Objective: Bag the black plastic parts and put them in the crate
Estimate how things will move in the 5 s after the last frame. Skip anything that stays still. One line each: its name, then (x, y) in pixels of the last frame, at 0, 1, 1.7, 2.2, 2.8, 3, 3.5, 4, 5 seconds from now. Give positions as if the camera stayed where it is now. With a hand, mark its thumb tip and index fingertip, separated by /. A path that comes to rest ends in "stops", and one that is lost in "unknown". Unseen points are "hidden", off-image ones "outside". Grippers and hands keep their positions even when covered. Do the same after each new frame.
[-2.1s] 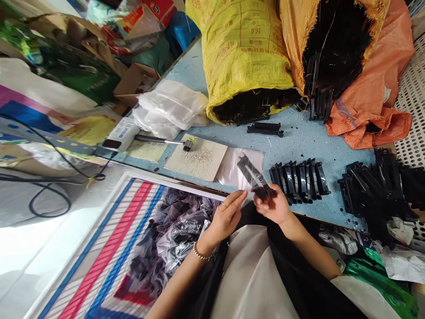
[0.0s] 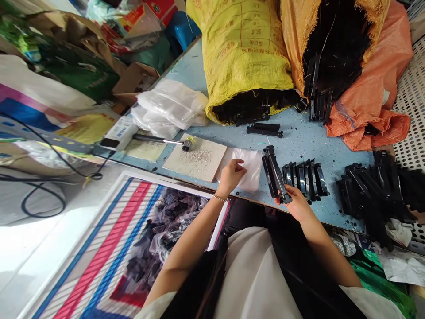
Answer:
bunch of black plastic parts: (276, 175) (263, 175) (249, 181) hidden hidden hidden hidden hidden hidden
bunch of black plastic parts: (291, 177) (291, 177) (291, 177) (288, 186) (286, 177) (278, 175) (265, 178) (259, 177) hidden
bunch of black plastic parts: (305, 180) (305, 180) (305, 180) (305, 180) (305, 180) (305, 180) (305, 180) (305, 180) (296, 186)
small clear plastic bag: (242, 169) (242, 169) (248, 176) hidden hidden hidden hidden hidden hidden
left hand: (245, 171)/(244, 166) (234, 169)/(240, 169) (257, 209)/(273, 193) unknown
right hand: (278, 192)/(278, 193) (268, 189)/(267, 189) (256, 197)/(255, 198) (290, 172)/(278, 171) (293, 184)/(290, 180) (281, 187)/(277, 191) (270, 187)/(268, 190) (262, 184)/(255, 188) (300, 174)/(287, 170)

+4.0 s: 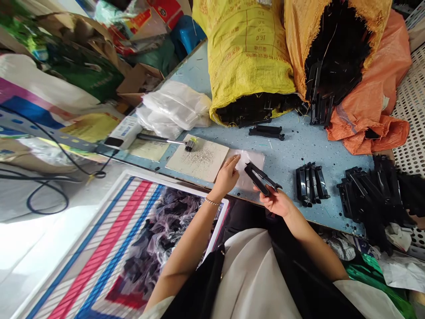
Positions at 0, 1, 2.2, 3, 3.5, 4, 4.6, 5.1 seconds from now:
bunch of black plastic parts: (305, 184) (296, 187) (282, 174) (262, 181) (258, 177) hidden hidden hidden
bunch of black plastic parts: (319, 182) (319, 182) (319, 182) (319, 182) (319, 182) (317, 181) (288, 177) (273, 176)
small clear plastic bag: hidden (242, 168) (245, 168) (244, 168) (257, 173) hidden hidden hidden
right hand: (263, 185)/(256, 189) (301, 176)/(288, 172) (289, 186)/(287, 190) (268, 192)/(264, 195) (265, 199)/(262, 197) (319, 190)/(322, 185) (287, 190)/(286, 189) (271, 184)/(265, 185)

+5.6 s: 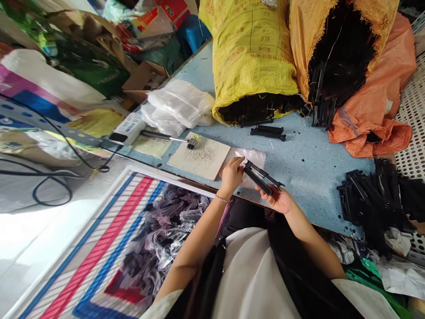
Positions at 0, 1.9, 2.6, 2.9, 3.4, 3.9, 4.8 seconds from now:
bunch of black plastic parts: (268, 133) (268, 133) (283, 180) (281, 178) (295, 186) (302, 192) (302, 192)
bunch of black plastic parts: hidden hidden hidden hidden hidden (274, 125) (297, 169)
right hand: (267, 185)/(260, 186) (273, 148)/(271, 142) (297, 179)/(295, 171) (289, 185)/(284, 184) (272, 133)/(269, 132) (270, 158)/(270, 160) (297, 144)/(290, 152)

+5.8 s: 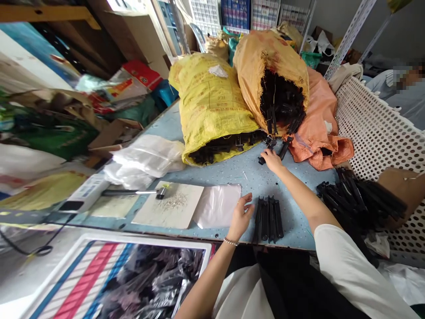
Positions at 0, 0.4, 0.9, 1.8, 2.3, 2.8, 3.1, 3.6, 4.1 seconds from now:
bunch of black plastic parts: (267, 152) (279, 159) (251, 194) (254, 217) (262, 212) stops
bunch of black plastic parts: hidden hidden (284, 147) (288, 141) (258, 194) (247, 206) (237, 201) (245, 216) hidden
bunch of black plastic parts: hidden hidden hidden hidden hidden (277, 143) (277, 143) (277, 142) (255, 193)
left hand: (254, 205)/(251, 196) (251, 181)/(256, 183) (259, 196)/(258, 194) (250, 209)/(246, 201) (253, 189)/(259, 186) (249, 193)/(251, 198) (240, 196)/(233, 190) (241, 208)/(237, 197) (258, 190)/(257, 183)
right hand: (268, 160)/(260, 157) (277, 167)/(278, 161) (267, 191)/(265, 185) (277, 151)/(282, 150) (272, 191)/(267, 198) (256, 210)/(258, 210) (249, 211)/(249, 214) (282, 144)/(281, 141) (265, 197)/(266, 197)

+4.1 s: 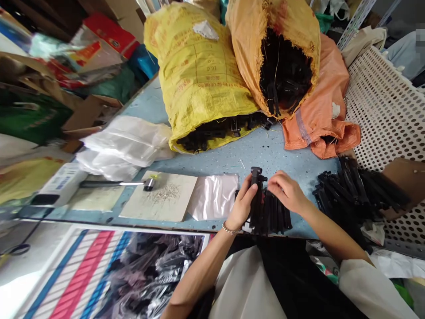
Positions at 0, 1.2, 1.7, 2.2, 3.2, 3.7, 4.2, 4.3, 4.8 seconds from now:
bunch of black plastic parts: (256, 195) (244, 226) (245, 223) (247, 221) (243, 231) (232, 218) (242, 224) (242, 224) (241, 215)
left hand: (258, 184)/(257, 175) (237, 195)/(240, 193) (238, 192)/(242, 190) (239, 189)/(243, 188) (238, 203)/(241, 194) (229, 196)/(232, 196) (234, 205)/(233, 195) (233, 204)/(234, 194) (223, 210)/(221, 211)
right hand: (266, 191)/(267, 191) (252, 221)/(256, 232) (255, 226)/(257, 224) (256, 227)/(258, 224) (249, 237)/(255, 234) (272, 209)/(271, 196) (251, 235)/(249, 214) (250, 233)/(248, 218) (253, 222)/(252, 216)

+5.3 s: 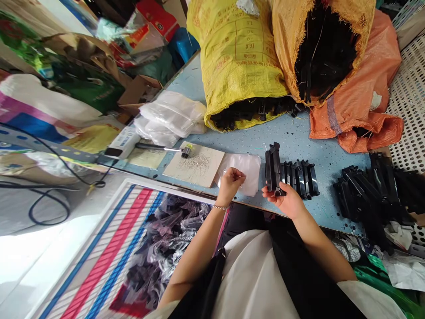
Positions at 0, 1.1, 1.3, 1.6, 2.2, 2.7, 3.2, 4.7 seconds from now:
bunch of black plastic parts: (272, 171) (272, 171) (272, 171) (272, 171) (272, 171) (272, 171) (273, 171) (254, 182)
bunch of black plastic parts: (274, 169) (255, 149) (256, 151) (253, 156) (238, 178) (194, 231) hidden hidden
small clear plastic bag: (242, 174) (236, 172) (237, 173) (237, 172) (234, 177) (204, 219) hidden hidden
left hand: (247, 178)/(239, 176) (239, 179)/(240, 179) (230, 179)/(237, 178) (229, 173)/(234, 168) (239, 202)/(252, 181) (197, 240)/(207, 226) (246, 180)/(247, 179) (234, 182)/(242, 164)
right hand: (276, 181)/(267, 184) (254, 163)/(252, 165) (252, 163)/(251, 166) (254, 170)/(253, 171) (249, 190)/(250, 196) (265, 183)/(254, 182) (288, 159)/(277, 157) (261, 191)/(255, 194)

